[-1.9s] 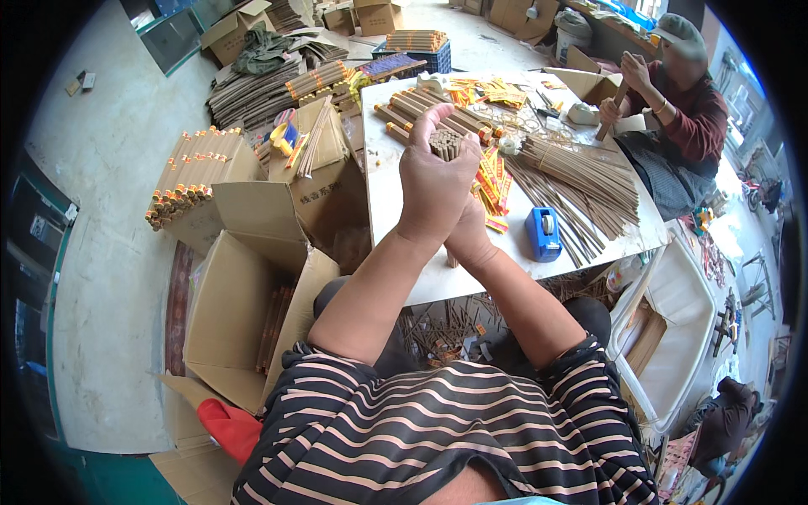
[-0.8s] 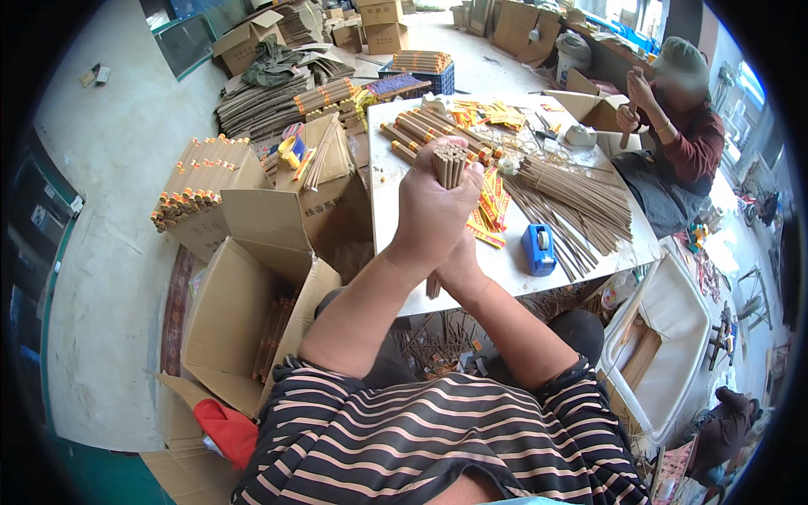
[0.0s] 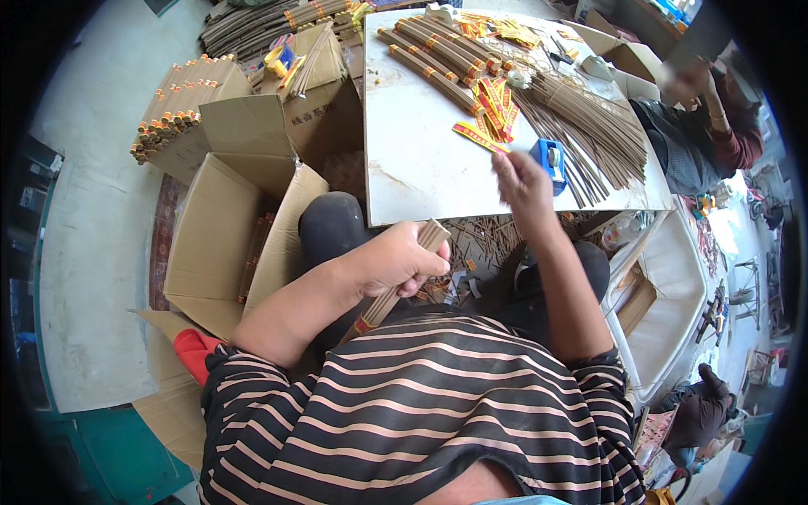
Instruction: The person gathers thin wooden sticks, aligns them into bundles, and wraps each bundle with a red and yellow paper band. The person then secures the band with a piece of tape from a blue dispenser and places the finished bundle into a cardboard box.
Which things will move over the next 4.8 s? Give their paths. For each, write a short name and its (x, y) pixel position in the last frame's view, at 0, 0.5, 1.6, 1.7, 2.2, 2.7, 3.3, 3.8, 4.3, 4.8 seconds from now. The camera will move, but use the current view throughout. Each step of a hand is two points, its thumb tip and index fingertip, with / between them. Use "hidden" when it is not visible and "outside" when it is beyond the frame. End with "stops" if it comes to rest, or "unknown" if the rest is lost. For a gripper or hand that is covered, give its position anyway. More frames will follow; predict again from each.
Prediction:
bundle of thin wooden sticks: (394, 285) (385, 250) (388, 251) (389, 253) (393, 293) (398, 298) (405, 286) (424, 278) (432, 284) (438, 291)
red and yellow paper band: hidden hidden (495, 124) (500, 130) (436, 228) (445, 237) (453, 231) (455, 244) (468, 241) (478, 252)
left hand: (449, 270)/(443, 260) (424, 233)/(414, 229) (431, 235)/(421, 229) (434, 237)/(423, 231) (452, 260)/(449, 246) (457, 268)/(460, 250) (440, 218)/(459, 249) (443, 226)/(467, 236) (457, 243)/(454, 215) (473, 253)/(477, 225)
right hand: (492, 166)/(497, 178) (477, 146)/(484, 137) (495, 116)/(497, 111) (493, 120)/(494, 124) (443, 231)/(451, 240) (453, 237)/(463, 250) (455, 237)/(466, 250) (457, 254)/(473, 255) (468, 253)/(469, 251) (477, 267)/(466, 259)

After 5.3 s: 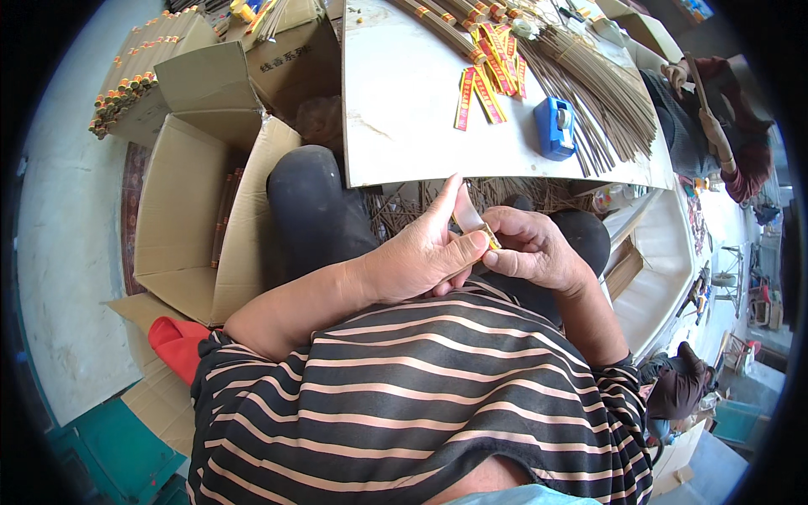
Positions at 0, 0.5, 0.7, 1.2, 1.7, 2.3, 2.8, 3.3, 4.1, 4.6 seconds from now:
bundle of thin wooden sticks: (442, 278) (443, 280) (441, 278) (434, 281) (430, 279) (438, 284) (422, 267) (419, 269) (432, 270) (446, 269)
red and yellow paper band: (486, 235) (483, 231) (482, 229) (478, 232) (480, 252) (487, 270) (469, 216) (462, 225) (482, 226) (493, 229)
left hand: (485, 235)/(457, 188) (490, 232)/(460, 198) (484, 231)/(467, 206) (487, 238)/(490, 261) (462, 221)/(483, 254) (483, 237)/(494, 260) (462, 218)/(462, 217) (452, 207)/(463, 221) (476, 208)/(487, 223) (494, 233)/(496, 243)
right hand: (485, 258)/(476, 244) (486, 254)/(474, 241) (483, 254)/(469, 236) (489, 242)/(478, 235) (489, 256)/(480, 244) (499, 267)/(489, 264) (466, 234)/(472, 237) (467, 235)/(471, 236) (483, 246)/(486, 213) (488, 258)/(505, 230)

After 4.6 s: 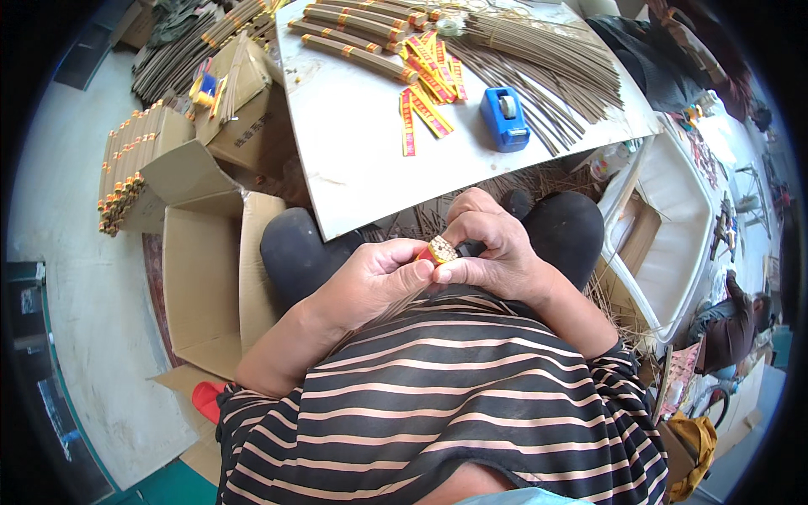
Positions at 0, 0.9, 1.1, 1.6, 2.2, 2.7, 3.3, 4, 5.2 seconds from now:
bundle of thin wooden sticks: (398, 303) (440, 156) (446, 155) (449, 158) (445, 160) (380, 236) (373, 283) (383, 287) (402, 286)
red and yellow paper band: (436, 254) (500, 74) (505, 82) (504, 80) (498, 80) (464, 132) (457, 170) (462, 179) (475, 194)
piece of clear tape: hidden hidden hidden (521, 151) (524, 153) (498, 163) (469, 177) hidden hidden
left hand: (431, 259)/(449, 264) (501, 72)/(498, 89) (508, 79)/(507, 94) (510, 79)/(509, 97) (504, 78)/(502, 94) (476, 143)/(470, 162) (467, 195)/(462, 199) (471, 209)/(474, 199) (454, 172)/(475, 207)
right hand: (436, 283)/(450, 250) (514, 125)/(519, 133) (515, 126)/(516, 134) (525, 150)/(522, 156) (533, 148)/(528, 156) (505, 151)/(501, 164) (470, 180)/(475, 194) (468, 191)/(483, 202) (470, 210)/(500, 192)

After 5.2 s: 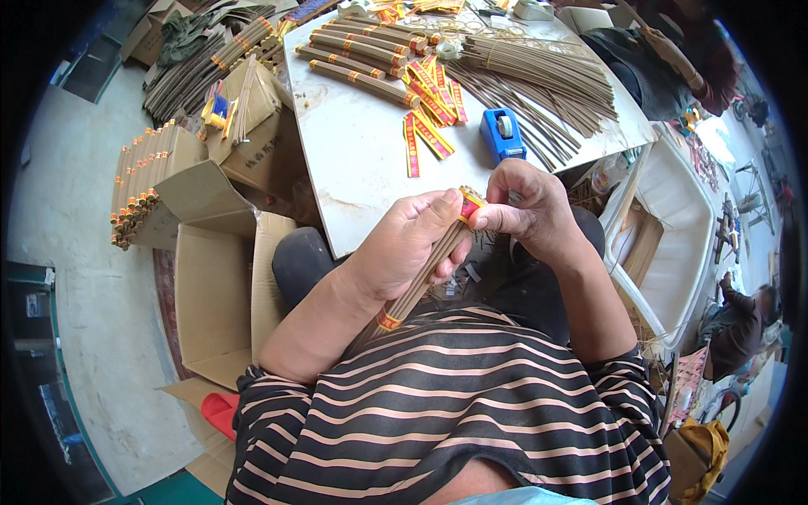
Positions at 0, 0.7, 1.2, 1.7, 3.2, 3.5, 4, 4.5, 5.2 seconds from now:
bundle of thin wooden sticks: (407, 295) (410, 299) (299, 232) (483, 162) (349, 221) (332, 177) (336, 174) (324, 204) (349, 278)
red and yellow paper band: (471, 210) (470, 225) (233, 91) hidden (437, 308) (419, 299) (379, 278) hidden hidden
left hand: (451, 190)/(471, 222) (445, 189)/(485, 239) (237, 111)/(310, 66) (326, 178)/(365, 173) (261, 117)/(267, 106) (297, 87)/(276, 56) (322, 87)/(292, 43) (353, 167)/(329, 150) (385, 242)/(382, 239)
right hand: (467, 224)/(495, 208) (479, 236)/(466, 207) (491, 213)/(476, 221) (433, 140)/(429, 128) (354, 256)/(373, 238) (315, 219)/(326, 188) (318, 206)/(326, 186) (329, 264)/(322, 230) (419, 147)/(437, 143)

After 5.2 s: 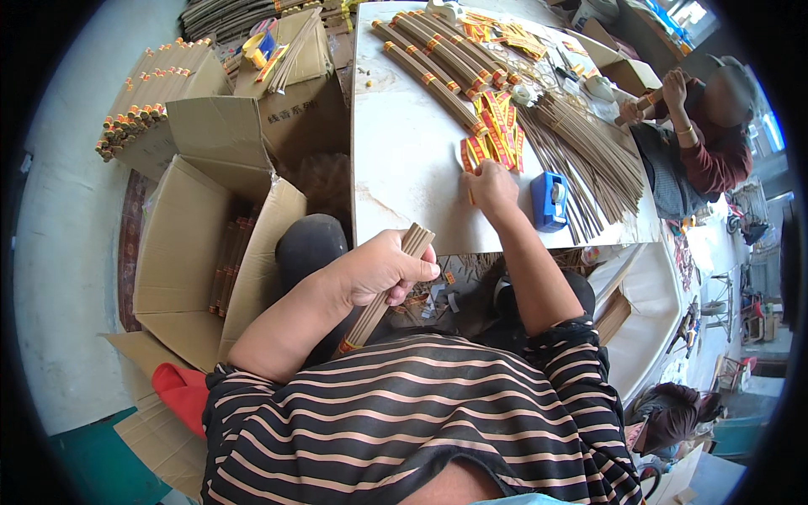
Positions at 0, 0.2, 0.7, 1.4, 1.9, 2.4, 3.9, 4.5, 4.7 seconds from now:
bundle of thin wooden sticks: (383, 293) (378, 287) (383, 283) (388, 288) (388, 290) (389, 284) (398, 357) (406, 356) (407, 354)
red and yellow paper band: hidden hidden hidden hidden hidden (510, 140) (476, 319) (473, 292) (473, 292)
left hand: (436, 269)/(429, 264) (430, 262)/(424, 258) (438, 257)/(430, 256) (444, 264)/(436, 262) (443, 266)/(435, 264) (442, 260)/(435, 258) (475, 329)/(467, 312) (479, 328)/(480, 306) (476, 327)/(479, 306)
right hand: (464, 175)/(481, 177) (485, 170)/(491, 174) (502, 164)/(509, 175) (489, 163)/(496, 161) (495, 162)/(498, 159) (502, 139)/(511, 138) (484, 329)/(489, 310) (486, 297)/(488, 304) (486, 299)/(487, 305)

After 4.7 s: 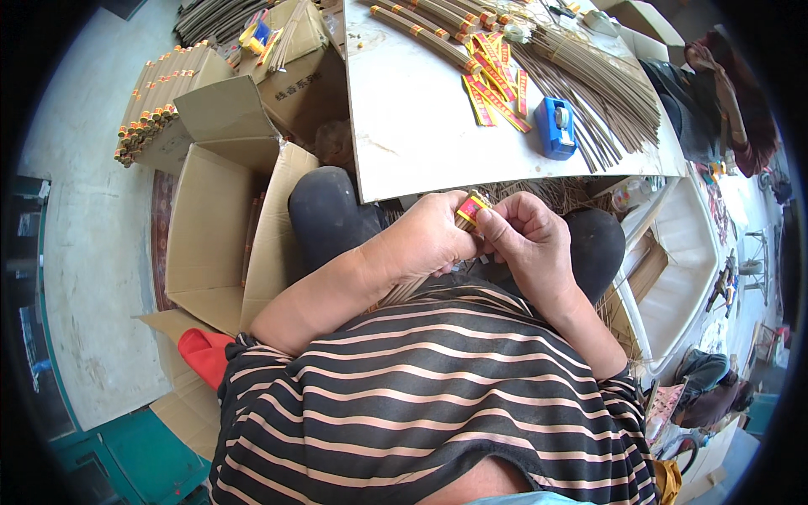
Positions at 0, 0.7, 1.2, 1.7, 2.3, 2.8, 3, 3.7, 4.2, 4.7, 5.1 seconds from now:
bundle of thin wooden sticks: (408, 283) (422, 274) (424, 272) (428, 272) (443, 261) (451, 273) (456, 277) (462, 289) (457, 291) (464, 292) (447, 264)
red and yellow paper band: (471, 211) (484, 213) (484, 216) (486, 218) (493, 209) (498, 220) (504, 229) (502, 245) (508, 270) (514, 282) (498, 229)
left hand: (479, 249)/(482, 229) (471, 195)/(486, 229) (471, 196)/(485, 230) (475, 200)/(488, 232) (486, 210)/(480, 201) (489, 223)/(494, 191) (496, 227)/(490, 187) (507, 245)/(502, 215) (494, 251)/(513, 224) (517, 250)/(530, 246) (496, 222)/(490, 205)
right hand: (482, 213)/(488, 223) (488, 214)/(494, 229) (485, 219)/(498, 230) (489, 221)/(504, 228) (492, 222)/(493, 225) (496, 236)/(481, 230) (502, 247)/(488, 237) (512, 264)/(500, 248) (515, 269)/(506, 258) (526, 274)/(518, 271) (522, 242)/(519, 229)

